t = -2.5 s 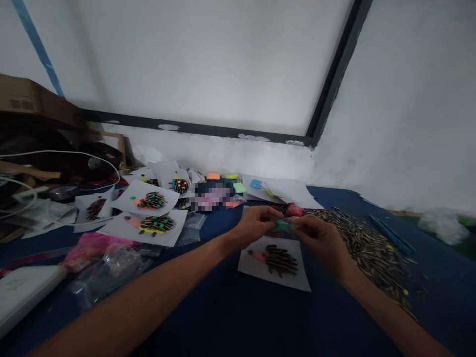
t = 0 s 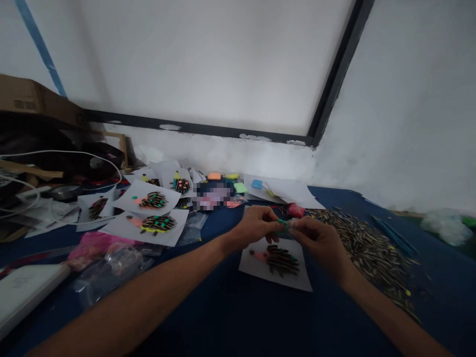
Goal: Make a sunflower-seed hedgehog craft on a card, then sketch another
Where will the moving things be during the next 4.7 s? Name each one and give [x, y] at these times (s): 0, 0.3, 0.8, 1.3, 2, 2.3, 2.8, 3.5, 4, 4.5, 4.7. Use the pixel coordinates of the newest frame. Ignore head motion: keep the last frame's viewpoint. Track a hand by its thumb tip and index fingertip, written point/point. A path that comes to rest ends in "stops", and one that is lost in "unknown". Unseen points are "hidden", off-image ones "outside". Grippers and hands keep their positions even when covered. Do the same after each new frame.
left hand: [291, 226]/[278, 227] [285, 223]/[289, 221] [292, 228]/[289, 230] [284, 219]/[285, 219] [284, 224]/[285, 215] [284, 220]/[281, 219] [286, 227]/[280, 221] [290, 230]/[287, 225] [288, 224]/[283, 230] [289, 221]/[285, 227] [291, 226]/[285, 226]
right hand: [289, 229]/[287, 229] [294, 225]/[293, 226] [290, 229]/[287, 225] [294, 226]/[296, 230] [295, 226]/[296, 229] [299, 225]/[295, 228] [294, 228]/[290, 228] [290, 230]/[287, 231] stops

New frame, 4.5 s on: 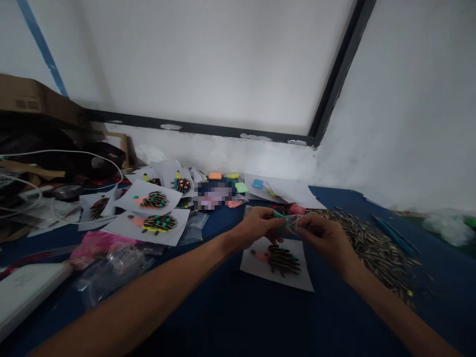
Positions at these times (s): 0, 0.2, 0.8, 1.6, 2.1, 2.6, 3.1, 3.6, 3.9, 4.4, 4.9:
small clear plastic bag of green clay: [287, 220] [285, 222] [282, 217] [278, 216] [277, 215] [274, 215] stops
left hand: [291, 221]/[287, 227] [292, 226]/[286, 226] [279, 218]/[281, 214] [275, 217]/[276, 214] [276, 215]/[275, 214] [271, 215]/[270, 214] stops
right hand: [293, 227]/[294, 230] [291, 229]/[291, 230] [300, 218]/[300, 221] [298, 220]/[299, 214] [295, 223]/[296, 225] [298, 222]/[298, 223] [296, 225]/[294, 223] [289, 229]/[298, 240] [289, 241]/[283, 241] [292, 258]/[291, 264] [290, 255]/[287, 259]

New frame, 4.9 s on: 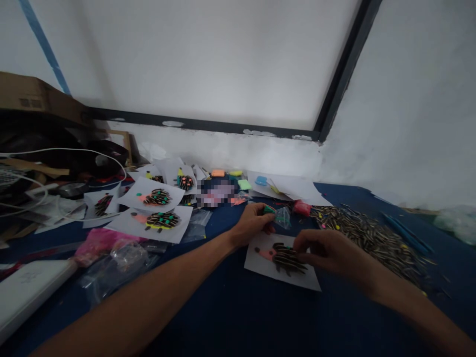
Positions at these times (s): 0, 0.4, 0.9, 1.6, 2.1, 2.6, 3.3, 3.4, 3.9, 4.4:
small clear plastic bag of green clay: [278, 215] [279, 216] [278, 215] [278, 215] [278, 215] [278, 216] [286, 216] [288, 217] [291, 220] [288, 222]
left hand: [275, 216]/[276, 214] [276, 216]/[276, 214] [276, 216]/[276, 214] [276, 216]/[276, 214] [275, 216]/[276, 214] [276, 216]/[275, 214] [284, 216]/[284, 215] [286, 217]/[287, 217] [292, 220]/[294, 224] [296, 225]/[297, 220]
right hand: [296, 253]/[293, 258] [293, 254]/[287, 258] [292, 255]/[286, 259] [293, 252]/[286, 257] [291, 253]/[287, 261] [292, 252]/[286, 258] [302, 224]/[295, 221] [302, 224]/[293, 219] [300, 226]/[296, 228] [296, 228]/[291, 226]

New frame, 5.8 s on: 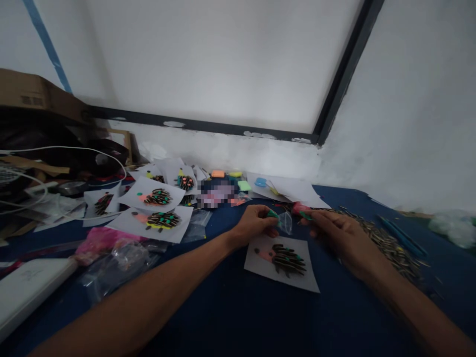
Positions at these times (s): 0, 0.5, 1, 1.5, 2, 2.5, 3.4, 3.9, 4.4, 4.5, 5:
right hand: [308, 213]/[300, 216] [305, 214]/[307, 226] [304, 217]/[309, 225] [302, 215]/[304, 228] [305, 213]/[309, 226] [307, 212]/[313, 233] [299, 221]/[303, 232] [298, 226]/[315, 234] [302, 221]/[299, 225] [302, 224]/[299, 224] [302, 227]/[300, 221]

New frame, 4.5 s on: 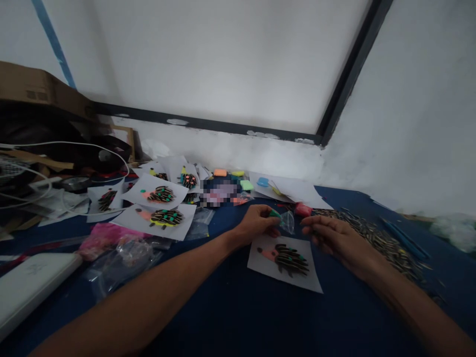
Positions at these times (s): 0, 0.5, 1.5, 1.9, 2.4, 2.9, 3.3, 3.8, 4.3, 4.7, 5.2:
right hand: [306, 224]/[303, 224] [306, 227]/[304, 221] [303, 227]/[302, 222] [303, 225]/[302, 221] [306, 219]/[304, 231] [304, 218]/[305, 233] [309, 234]/[302, 225] [319, 243]/[306, 228] [306, 224]/[305, 219] [305, 220]/[305, 217] [306, 217]/[310, 224]

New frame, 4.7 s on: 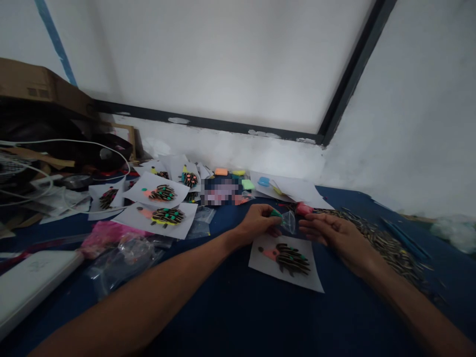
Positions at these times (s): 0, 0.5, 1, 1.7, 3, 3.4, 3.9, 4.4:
right hand: [307, 219]/[306, 217] [308, 216]/[311, 224] [307, 226]/[305, 221] [308, 221]/[308, 219] [307, 228]/[308, 220] [308, 227]/[310, 228] [309, 237]/[305, 238] [307, 233]/[311, 242]

